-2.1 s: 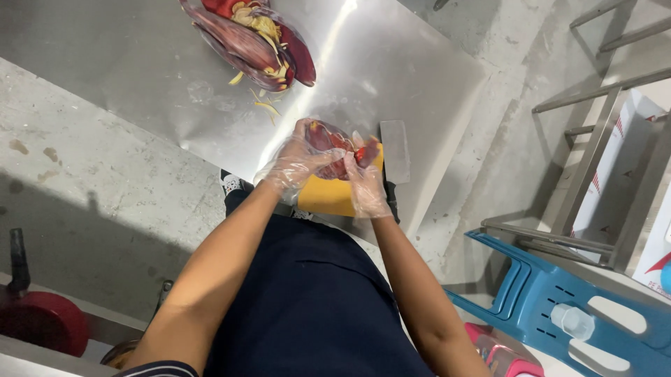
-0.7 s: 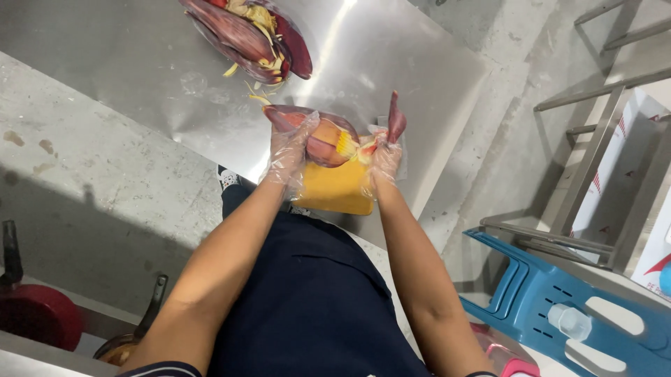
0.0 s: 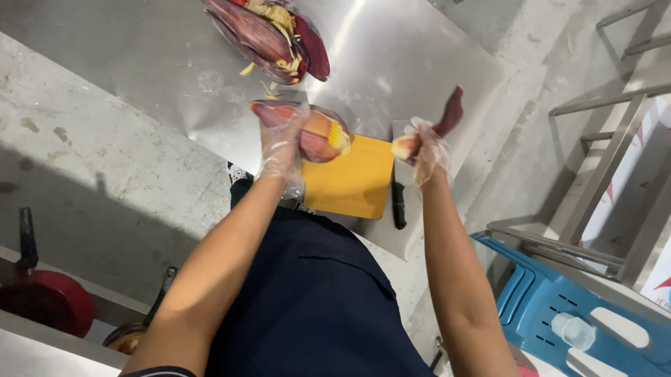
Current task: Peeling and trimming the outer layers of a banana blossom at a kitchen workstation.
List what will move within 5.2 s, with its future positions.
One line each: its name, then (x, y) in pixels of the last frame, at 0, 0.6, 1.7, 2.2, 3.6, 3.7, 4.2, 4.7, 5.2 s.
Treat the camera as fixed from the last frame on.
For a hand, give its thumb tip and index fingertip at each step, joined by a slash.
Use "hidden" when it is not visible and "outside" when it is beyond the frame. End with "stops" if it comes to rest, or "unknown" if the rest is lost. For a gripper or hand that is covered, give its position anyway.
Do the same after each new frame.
banana blossom: (306, 129) (329, 153) (330, 148) (345, 141) (356, 145) (354, 144) (365, 166) (341, 148) (335, 161)
purple-red blossom bract: (435, 126) (284, 26) stops
long red blossom bract: hidden hidden hidden hidden hidden hidden (381, 147) (405, 161) (403, 151)
left hand: (308, 112)/(286, 99) (340, 140)/(310, 128) (334, 130)/(310, 125) (361, 135)/(339, 116) (363, 172)/(348, 121) (364, 172)/(348, 121) (377, 189)/(375, 141) (345, 149)/(331, 122) (334, 158)/(326, 137)
right hand: (427, 126)/(420, 127) (333, 72)/(353, 35) (362, 157)/(365, 139) (380, 153)/(375, 140) (363, 150)/(364, 116) (363, 147)/(363, 118) (378, 150)/(371, 141) (440, 148)/(421, 142) (386, 155)/(378, 156)

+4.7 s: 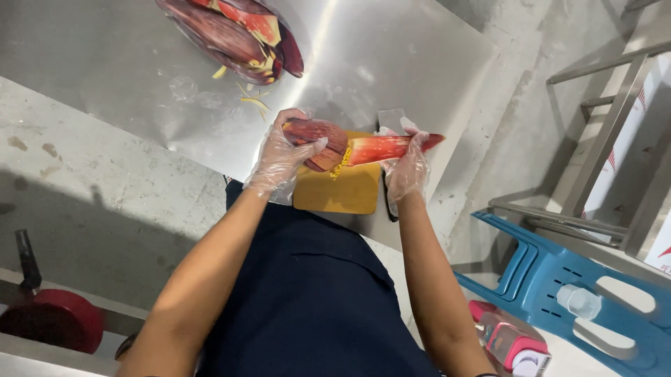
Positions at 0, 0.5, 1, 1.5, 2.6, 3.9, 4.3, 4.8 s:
banana blossom: (320, 142) (315, 156) (298, 151) (305, 150) (307, 144) (306, 146) (300, 150) (305, 156)
long red blossom bract: (390, 148) (389, 137) (403, 113) (263, 19) stops
large bunch of yellow florets: (342, 162) (347, 164) (333, 145) (339, 147) (348, 135) (352, 126) (379, 128) (354, 75)
left hand: (323, 143)/(306, 116) (313, 154)/(303, 133) (279, 138)/(277, 133) (293, 137)/(288, 130) (287, 136)/(281, 128) (294, 145)/(285, 132) (280, 144)/(277, 138) (282, 147)/(281, 141)
right hand: (423, 131)/(405, 126) (371, 142)/(364, 145) (379, 114)/(370, 119) (269, 52)/(282, 15) (338, 132)/(344, 125) (341, 130)/(339, 131) (372, 119)/(363, 126) (345, 79)/(341, 78)

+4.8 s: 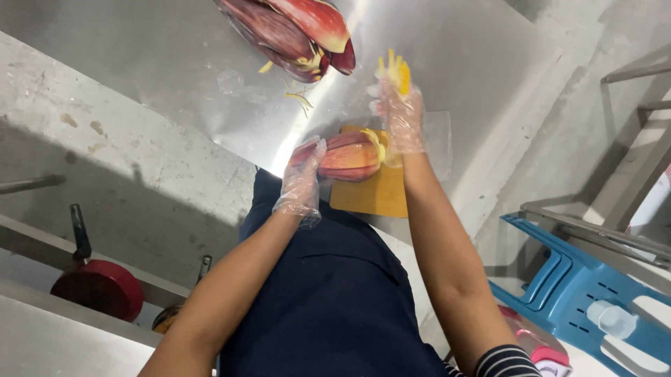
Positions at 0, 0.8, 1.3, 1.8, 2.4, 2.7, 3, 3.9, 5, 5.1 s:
banana blossom: (342, 156) (343, 157) (342, 154) (341, 162) (337, 159) (345, 150) (374, 152) (381, 141) (380, 170) (384, 172)
large bunch of yellow florets: (396, 73) (298, 14) stops
small bunch of yellow florets: (371, 138) (372, 140) (375, 135) (409, 105) hidden hidden hidden hidden hidden hidden
cleaver with black handle: (436, 157) (436, 157) (436, 157) (436, 157) (436, 157) (436, 157) (444, 156) (448, 148) (415, 155) (417, 160)
left hand: (321, 146)/(318, 139) (326, 147)/(321, 139) (326, 147)/(320, 137) (327, 156)/(322, 143) (317, 148)/(317, 140) (327, 148)/(322, 132) (377, 158)/(365, 127) (359, 117)/(360, 116) (391, 160)/(389, 167) (397, 160)/(388, 159)
right hand: (388, 79)/(384, 76) (386, 59)/(386, 33) (378, 140)/(376, 133) (401, 110)/(392, 116) (372, 38)/(367, 28) (398, 152)/(399, 135) (418, 172)/(435, 155) (434, 184)/(445, 175) (410, 195)/(422, 173) (412, 198)/(424, 176)

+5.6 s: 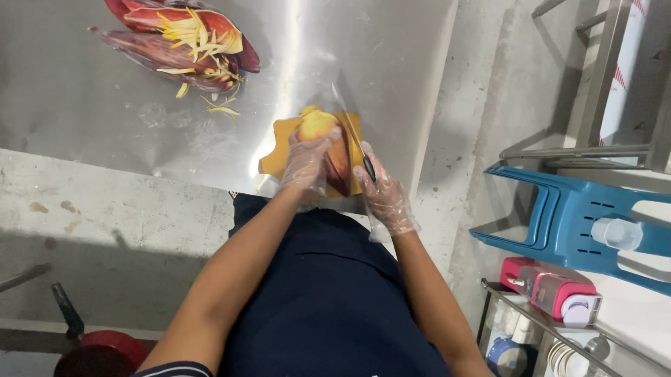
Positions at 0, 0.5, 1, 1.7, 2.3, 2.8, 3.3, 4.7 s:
banana blossom: (325, 148) (274, 118) (269, 107) (261, 108) (256, 107) (258, 108) (256, 107) (302, 132)
cleaver with black handle: (353, 131) (361, 184) (355, 174) (349, 167) (347, 168) (344, 168) (344, 168) (350, 131)
left hand: (338, 134)/(305, 126) (240, 117)/(265, 108) (229, 110)/(253, 94) (222, 113)/(244, 94) (220, 114)/(238, 92) (223, 115)/(240, 93) (224, 115)/(239, 92) (255, 115)/(286, 113)
right hand: (356, 171)/(365, 149) (385, 231)/(388, 203) (373, 227)/(376, 200) (365, 220)/(371, 193) (365, 222)/(371, 192) (365, 221)/(371, 192) (365, 222)/(370, 196) (360, 169)/(367, 153)

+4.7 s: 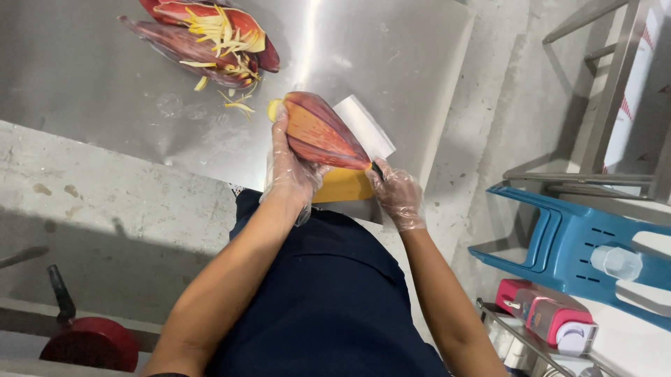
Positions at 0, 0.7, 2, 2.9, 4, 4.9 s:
banana blossom: (320, 131) (322, 146) (315, 144) (318, 142) (333, 142) (332, 146)
cleaver with black handle: (367, 134) (310, 131) stops
left hand: (277, 110)/(305, 111) (302, 122)/(316, 125) (328, 174)/(309, 118) (327, 161)/(322, 115) (331, 168)/(330, 123) (337, 164)/(335, 122)
right hand: (371, 173)/(379, 158) (362, 176)/(358, 155) (337, 139)/(342, 141) (318, 153)/(333, 135) (325, 148)/(347, 132) (326, 157)/(342, 141)

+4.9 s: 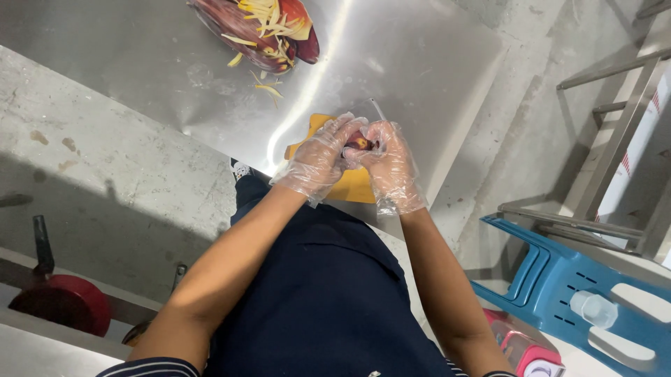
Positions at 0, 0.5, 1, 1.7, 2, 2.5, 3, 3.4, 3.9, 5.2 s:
banana blossom: (355, 146) (354, 142) (354, 138) (354, 143) (350, 141) (346, 144) (341, 145) (344, 156) (348, 146) (325, 142)
left hand: (356, 163)/(363, 122) (352, 165)/(362, 122) (358, 160)/(359, 109) (360, 126)/(358, 118) (355, 118)/(351, 113) (359, 119)/(357, 115) (345, 109)/(339, 100) (354, 121)/(330, 109) (368, 139)/(337, 123) (331, 123)/(308, 119)
right hand: (348, 155)/(367, 142) (345, 152)/(370, 149) (350, 144)/(366, 134) (352, 148)/(365, 131) (352, 145)/(357, 136) (355, 140)/(357, 130) (370, 166)/(364, 162) (374, 156)/(377, 150) (353, 155)/(388, 123) (356, 144)/(365, 127)

